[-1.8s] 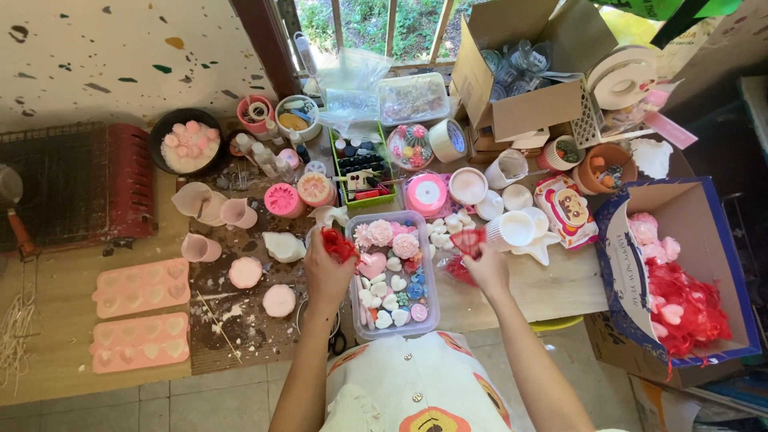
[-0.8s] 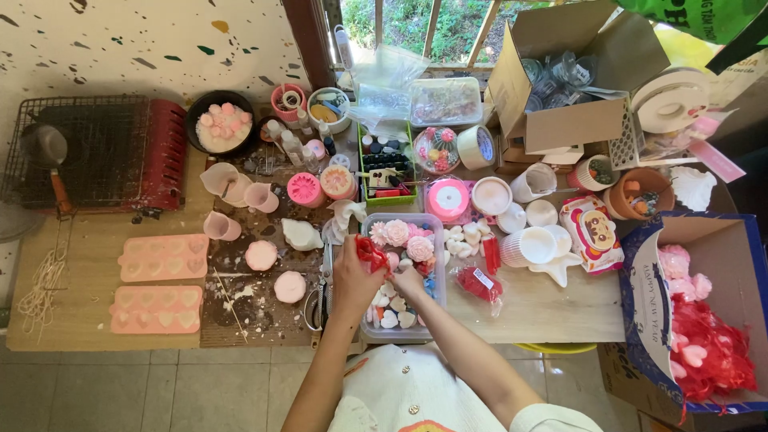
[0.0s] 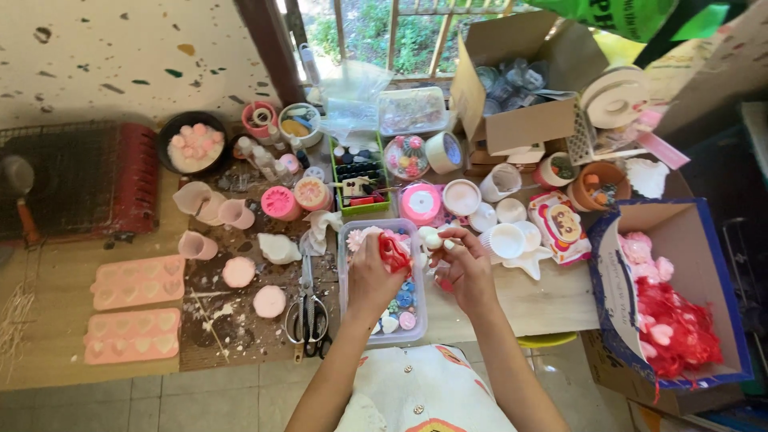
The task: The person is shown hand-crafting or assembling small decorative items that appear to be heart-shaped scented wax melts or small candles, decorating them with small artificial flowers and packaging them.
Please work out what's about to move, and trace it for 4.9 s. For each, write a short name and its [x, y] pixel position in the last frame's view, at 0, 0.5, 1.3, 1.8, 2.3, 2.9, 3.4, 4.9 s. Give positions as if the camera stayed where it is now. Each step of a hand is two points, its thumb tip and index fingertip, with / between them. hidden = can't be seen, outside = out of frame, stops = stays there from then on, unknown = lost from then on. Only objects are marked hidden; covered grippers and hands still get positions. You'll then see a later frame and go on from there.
red organza pouch with pink heart: [394, 252] [454, 268] [488, 279] [502, 274] [498, 271] [488, 269] [499, 282] [517, 294]
small white wax heart: [431, 239] [473, 265] hidden hidden hidden hidden hidden hidden
left hand: [407, 265]/[383, 238] [464, 281]/[451, 246] [488, 260]/[489, 252] [509, 264]/[498, 246] [469, 230]/[473, 235] [461, 230]/[464, 233] [497, 253]/[493, 248] [550, 260]/[548, 265]
right hand: [450, 250]/[441, 234] [482, 272]/[487, 253] [500, 258]/[498, 250] [531, 258]/[530, 250] [544, 261]/[535, 255] [549, 251]/[546, 248] [506, 249]/[512, 248] [593, 276]/[596, 263]

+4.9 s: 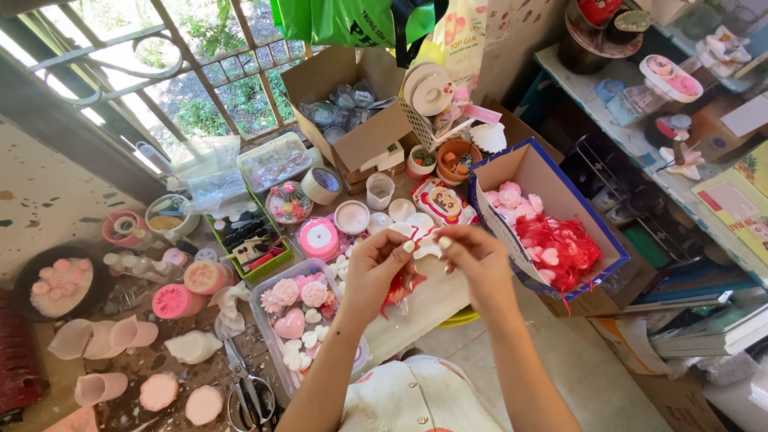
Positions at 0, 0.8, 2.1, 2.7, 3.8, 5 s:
red organza pouch with pink heart: [400, 286] [461, 293] [500, 290] [523, 336] outside [697, 346]
left hand: [408, 245]/[412, 250] [479, 267]/[480, 274] [512, 295]/[517, 288] [526, 350]/[519, 352] outside [727, 356]/[745, 332]
right hand: [449, 242]/[448, 231] [499, 264]/[492, 257] [494, 310]/[489, 313] [526, 355]/[519, 355] outside [679, 355]/[678, 352]

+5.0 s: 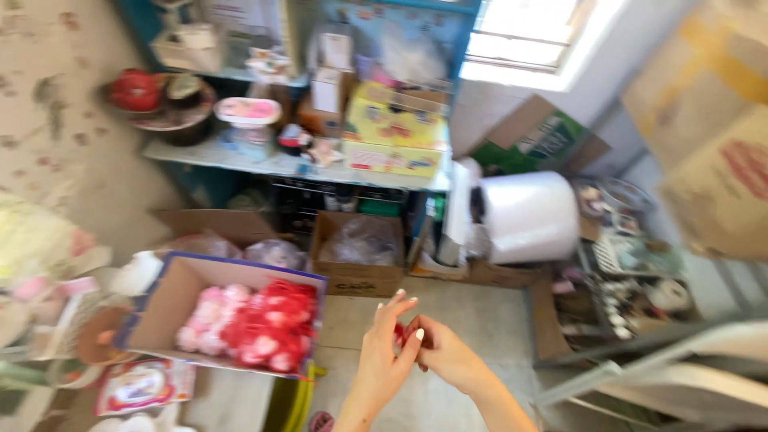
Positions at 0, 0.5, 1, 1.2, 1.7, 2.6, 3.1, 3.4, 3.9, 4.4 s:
red organza pouch with pink heart: [406, 335] [305, 295] [317, 293] [327, 298] [433, 345] outside outside outside outside outside
left hand: [416, 334]/[411, 303] [308, 292]/[310, 276] [311, 300]/[309, 296] [321, 304]/[322, 296] [416, 351]/[422, 345] outside outside outside outside outside
right hand: [410, 344]/[409, 342] [315, 310]/[314, 292] [325, 302]/[323, 286] [337, 308]/[337, 289] [446, 348]/[453, 334] outside unknown

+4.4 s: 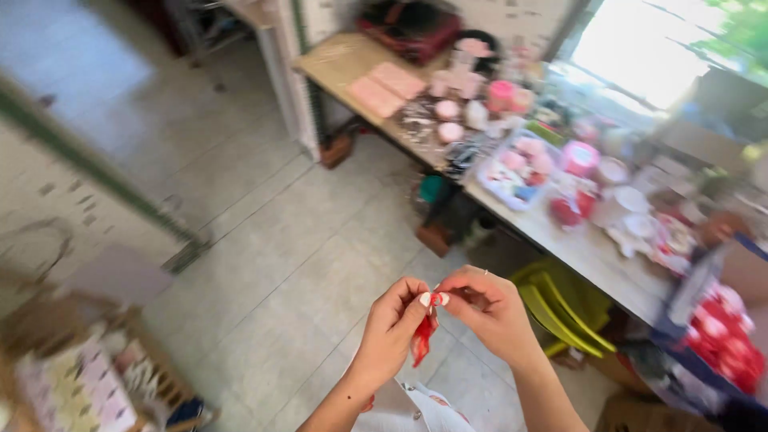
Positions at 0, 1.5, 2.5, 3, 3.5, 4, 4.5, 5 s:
red organza pouch with pink heart: [422, 336] [528, 143] [612, 135] [542, 134] [486, 73] [502, 48] [520, 55] [571, 75]
black-handled scissors: hidden [467, 159] [467, 159] [467, 159] [465, 175] [461, 170] [458, 202] [530, 187]
left hand: [424, 297]/[431, 303] [548, 122]/[550, 131] [632, 121]/[624, 129] [561, 117]/[562, 121] [503, 53]/[504, 60] [514, 46]/[515, 48] [533, 50]/[534, 53] [569, 72]/[571, 75]
right hand: [447, 299]/[444, 293] [559, 139]/[570, 128] [648, 127]/[646, 130] [574, 120]/[574, 120] [461, 185]/[464, 192] [455, 177]/[460, 186] [456, 206]/[459, 217] [513, 196]/[516, 197]

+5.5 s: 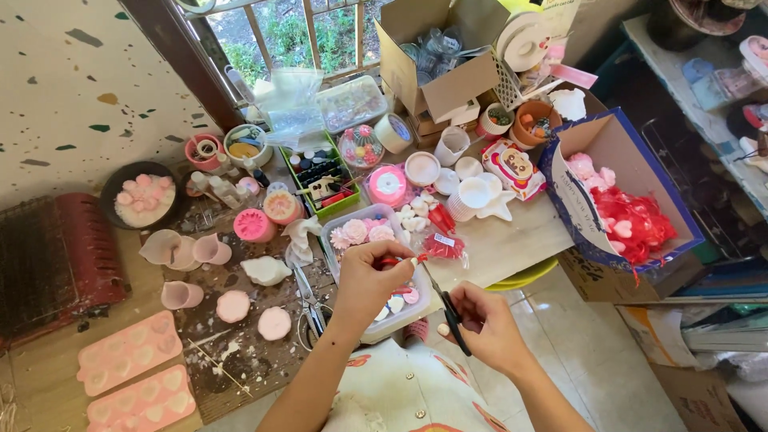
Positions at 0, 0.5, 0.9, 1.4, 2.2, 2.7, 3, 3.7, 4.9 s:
red organza pouch with pink heart: [390, 262] [396, 264] [384, 268] [317, 317] [372, 290] [470, 244] [487, 220] [497, 237] [499, 219]
black-handled scissors: [448, 310] [451, 310] [450, 300] [342, 331] [327, 322] [318, 316] stops
left hand: [410, 266]/[414, 262] [417, 271]/[420, 265] [406, 272]/[408, 269] [294, 274]/[300, 270] [342, 252]/[348, 242] [423, 211]/[424, 210] [453, 208]/[449, 206] [465, 199]/[464, 189] [487, 216]/[492, 213]
right hand: [437, 329]/[451, 314] [442, 327]/[463, 322] [438, 309]/[449, 312] [349, 338]/[357, 330] [375, 306]/[385, 290] [485, 223]/[477, 219] [495, 210]/[491, 211] [507, 197]/[489, 204] [498, 179]/[482, 177]

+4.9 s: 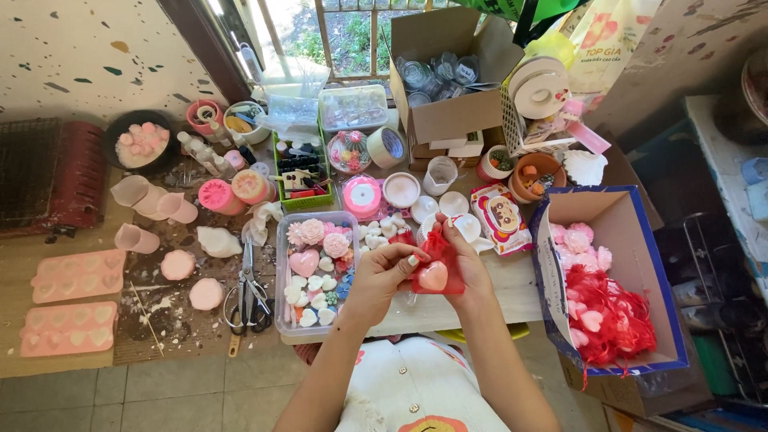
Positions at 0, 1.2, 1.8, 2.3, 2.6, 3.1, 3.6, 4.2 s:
red organza pouch with pink heart: [436, 266] [416, 257] [416, 262] [412, 258] [414, 260] [415, 264] [417, 266] [411, 267]
left hand: [414, 258]/[424, 257] [417, 250]/[416, 243] [415, 249]/[417, 252] [418, 252]/[417, 246] [411, 248]/[410, 247] [410, 249]/[412, 255] [410, 248]/[419, 256] [389, 241]/[396, 242]
right hand: [453, 224]/[441, 217] [433, 247]/[430, 240] [425, 254]/[422, 247] [426, 248]/[424, 242] [427, 251]/[422, 241] [424, 264]/[421, 255] [426, 261]/[424, 251] [451, 257]/[453, 254]

